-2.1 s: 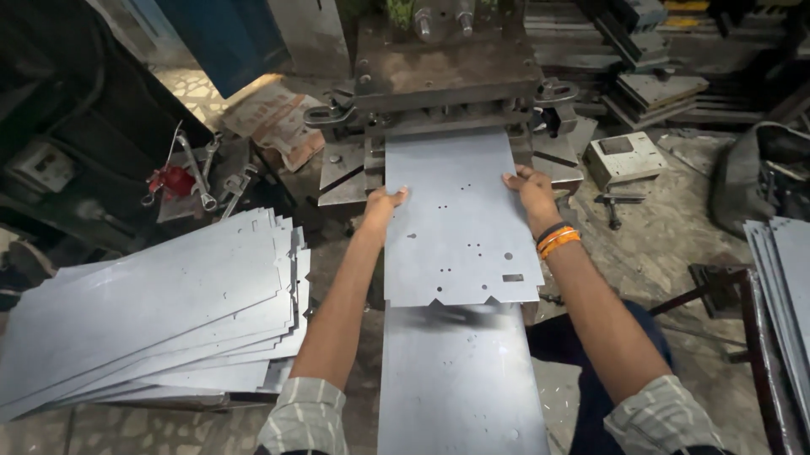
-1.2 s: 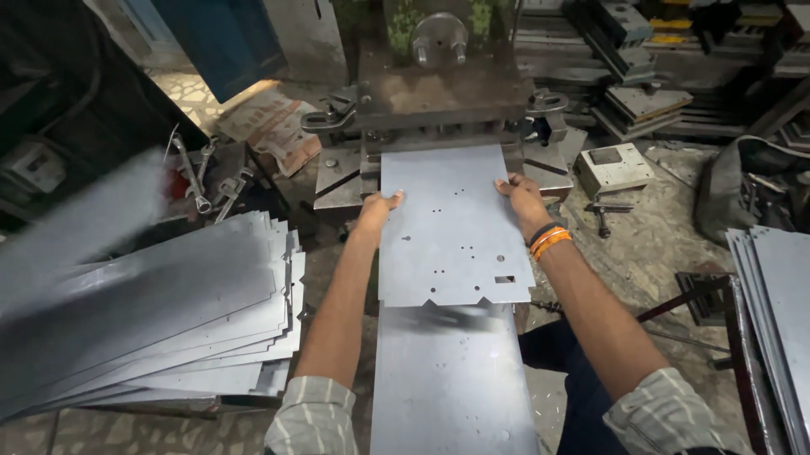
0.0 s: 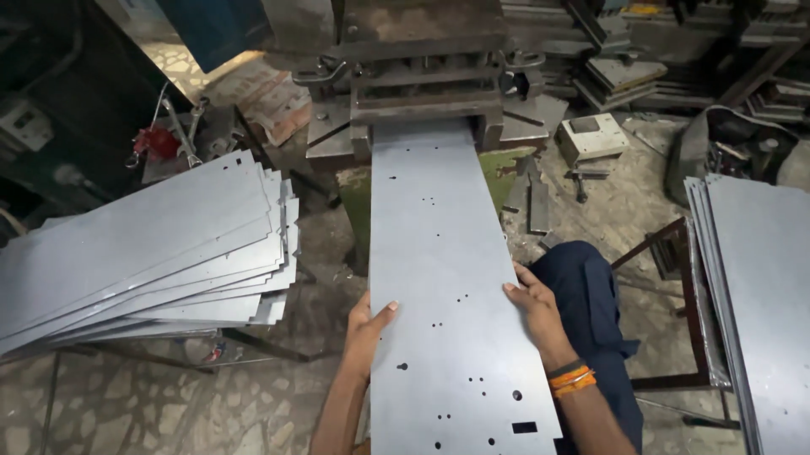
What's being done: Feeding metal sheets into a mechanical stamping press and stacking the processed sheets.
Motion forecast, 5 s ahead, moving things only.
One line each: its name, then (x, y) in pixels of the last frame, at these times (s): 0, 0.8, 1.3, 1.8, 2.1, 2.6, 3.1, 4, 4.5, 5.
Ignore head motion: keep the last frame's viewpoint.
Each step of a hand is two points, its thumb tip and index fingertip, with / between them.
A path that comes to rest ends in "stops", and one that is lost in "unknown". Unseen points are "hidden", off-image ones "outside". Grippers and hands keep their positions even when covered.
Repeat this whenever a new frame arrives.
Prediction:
punched grey metal sheet: (133, 246) (141, 226) (161, 213) (253, 253) (382, 281) (456, 216) (461, 158) (461, 112) (456, 115) (453, 118)
left hand: (391, 310)/(394, 292) (263, 204)/(231, 197) (263, 252)/(256, 242) (233, 301)/(222, 298) (318, 303)/(318, 279) (408, 233)/(401, 222) (382, 172)/(383, 165) (408, 111)/(400, 107) (408, 111)/(396, 107) (407, 117)/(395, 116)
right hand: (508, 291)/(504, 265) (373, 229)/(366, 215) (310, 242)/(321, 241) (415, 256)/(389, 281) (477, 256)/(458, 260) (506, 230)/(505, 224) (503, 166)/(504, 154) (499, 113)/(499, 102) (495, 112)/(495, 103) (491, 114)/(493, 105)

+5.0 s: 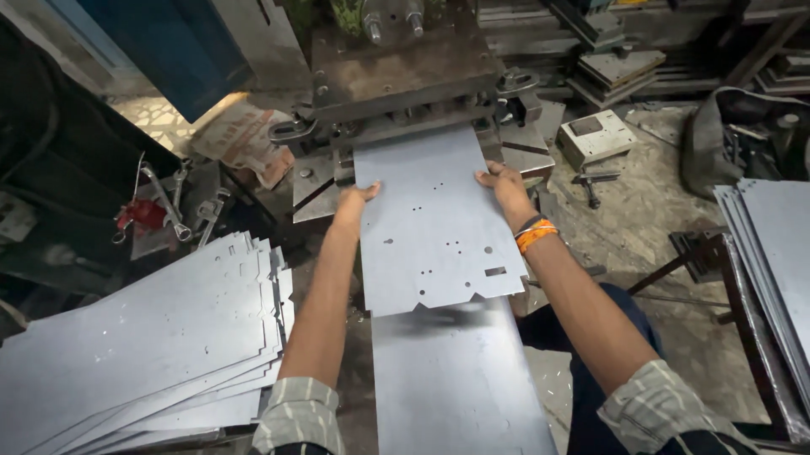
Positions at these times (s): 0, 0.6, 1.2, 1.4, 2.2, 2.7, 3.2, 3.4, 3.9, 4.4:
punched grey metal sheet: (433, 206) (433, 207) (434, 209) (431, 208) (445, 361) (454, 381) stops
punched grey metal sheet: (133, 339) (133, 339) (133, 339) (133, 339) (133, 339) (122, 342) (154, 351) (171, 341) (335, 361) (431, 313)
left hand: (385, 186)/(374, 184) (389, 187)/(374, 190) (381, 189)/(373, 187) (380, 187)/(372, 184) (394, 392)/(381, 365) (235, 291)/(196, 283) (270, 349)/(254, 333) (202, 388)/(171, 413) (256, 431)/(242, 416) (374, 345)/(367, 329)
right hand: (477, 175)/(478, 163) (473, 176)/(477, 164) (474, 177)/(476, 163) (477, 176)/(486, 160) (497, 369)/(503, 333) (377, 301)/(368, 274) (283, 341)/(299, 334) (278, 329)/(289, 326) (469, 297)/(459, 310) (474, 327)/(475, 312)

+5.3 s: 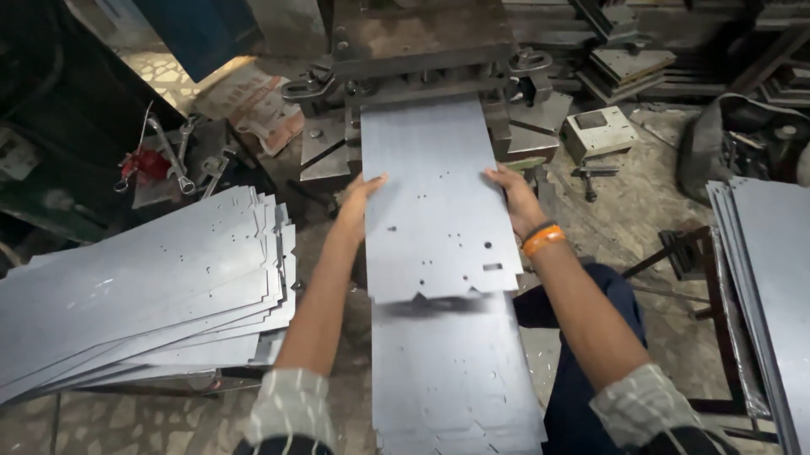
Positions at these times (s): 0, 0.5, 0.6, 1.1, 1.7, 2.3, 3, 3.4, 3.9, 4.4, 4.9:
punched grey metal sheet: (434, 192) (434, 177) (433, 176) (436, 174) (435, 177) (434, 178) (435, 239) (434, 307) (390, 249) stops
punched grey metal sheet: (133, 281) (133, 281) (133, 281) (133, 281) (133, 281) (133, 281) (133, 281) (133, 281) (133, 281) (136, 265) (196, 279)
left hand: (383, 179)/(377, 168) (384, 166)/(379, 160) (385, 165)/(378, 160) (389, 164)/(385, 161) (391, 164)/(384, 160) (389, 167)/(383, 163) (380, 221)/(378, 215) (386, 282)/(378, 267) (285, 221)/(261, 203) (304, 275)/(273, 260) (234, 344)/(218, 360)
right hand: (493, 173)/(490, 165) (480, 157)/(480, 147) (480, 156)/(483, 146) (487, 156)/(490, 148) (484, 157)/(489, 148) (482, 158)/(486, 150) (502, 225)/(503, 207) (480, 263)/(485, 259) (459, 217)/(460, 193) (313, 265)/(323, 248) (316, 285)/(321, 287)

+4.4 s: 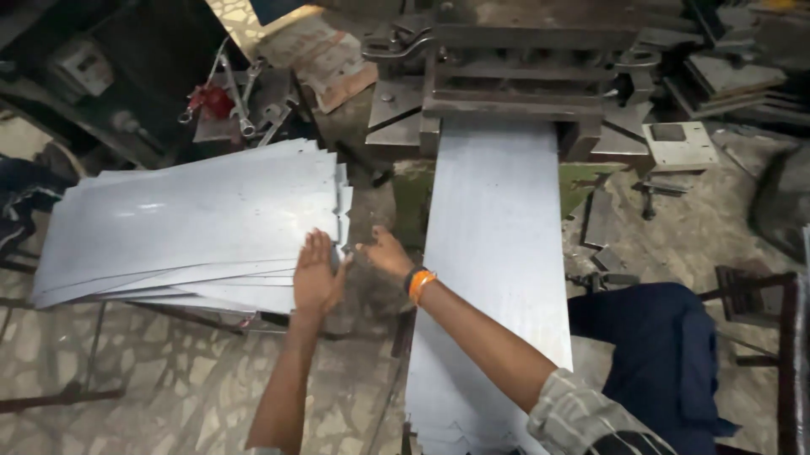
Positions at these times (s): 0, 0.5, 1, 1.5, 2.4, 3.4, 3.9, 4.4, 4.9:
punched grey metal sheet: (196, 217) (252, 244) (381, 320) (503, 299) (512, 172) (516, 172) (511, 172) (515, 171) (504, 296)
left hand: (353, 257)/(324, 234) (276, 314)/(259, 326) (323, 349)/(316, 321) (439, 317)/(441, 294) (453, 150)/(448, 141) (458, 146)/(453, 140) (456, 149)/(448, 141) (460, 144)/(452, 135) (438, 266)/(437, 256)
right hand: (361, 247)/(373, 230) (366, 271)/(371, 274) (542, 311)/(514, 311) (578, 339)/(570, 316) (573, 158)/(571, 144) (575, 157)/(577, 143) (571, 159)/(571, 145) (575, 155)/(578, 140) (566, 276)/(567, 265)

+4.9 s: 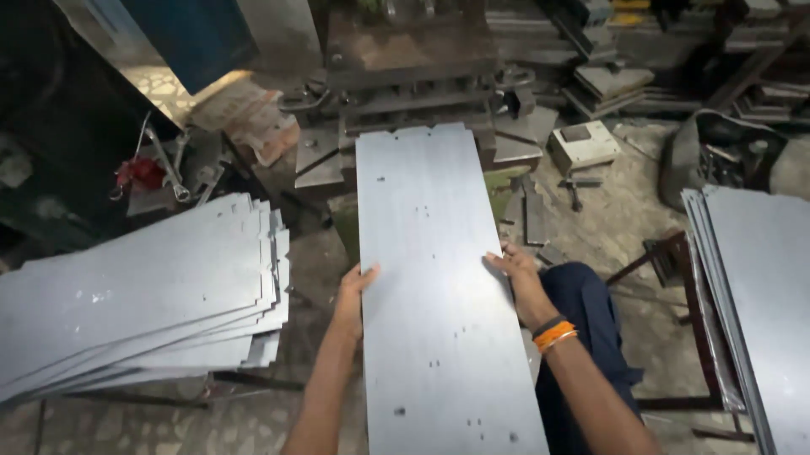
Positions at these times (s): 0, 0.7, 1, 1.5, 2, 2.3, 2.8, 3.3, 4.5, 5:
punched grey metal sheet: (437, 284) (434, 291) (433, 289) (452, 345) stops
punched grey metal sheet: hidden hidden (113, 301) (113, 301) (125, 302) (130, 320) (201, 340) (391, 329) (446, 179) (442, 176)
left hand: (375, 270)/(375, 262) (366, 262)/(338, 244) (388, 264)/(366, 253) (270, 233)/(239, 221) (283, 287)/(273, 274) (215, 330)/(211, 324) (201, 375)/(201, 359) (341, 352)/(326, 316) (391, 163)/(382, 154) (391, 163)/(383, 157)
right hand: (489, 254)/(490, 244) (478, 251)/(493, 228) (464, 253)/(483, 243) (389, 260)/(381, 233) (305, 296)/(308, 292) (288, 313)/(288, 320) (354, 351)/(353, 379) (480, 280)/(460, 289) (487, 153)/(486, 145) (484, 147)/(485, 142)

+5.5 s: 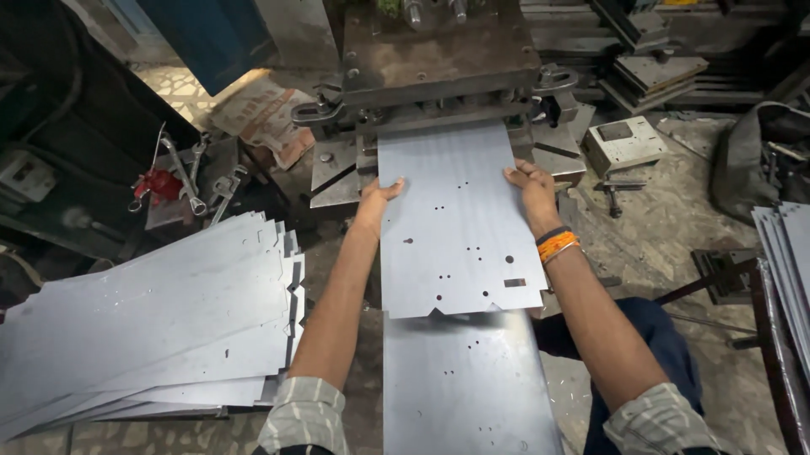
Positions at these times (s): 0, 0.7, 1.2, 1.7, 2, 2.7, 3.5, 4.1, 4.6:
punched grey metal sheet: (454, 206) (449, 207) (453, 207) (455, 207) (452, 206) (451, 211) (452, 360) (446, 314) (433, 310)
left hand: (403, 184)/(395, 175) (398, 185)/(390, 175) (403, 183)/(395, 176) (405, 183)/(396, 176) (403, 183)/(394, 175) (403, 186)/(395, 178) (408, 378)/(397, 356) (409, 311)/(381, 293) (308, 282)/(289, 252)
right hand: (505, 169)/(506, 161) (509, 173)/(508, 164) (507, 168)/(506, 160) (507, 170)/(505, 161) (504, 174)/(504, 160) (501, 180)/(505, 162) (508, 331)/(512, 310) (480, 274)/(496, 261) (396, 295)/(390, 269)

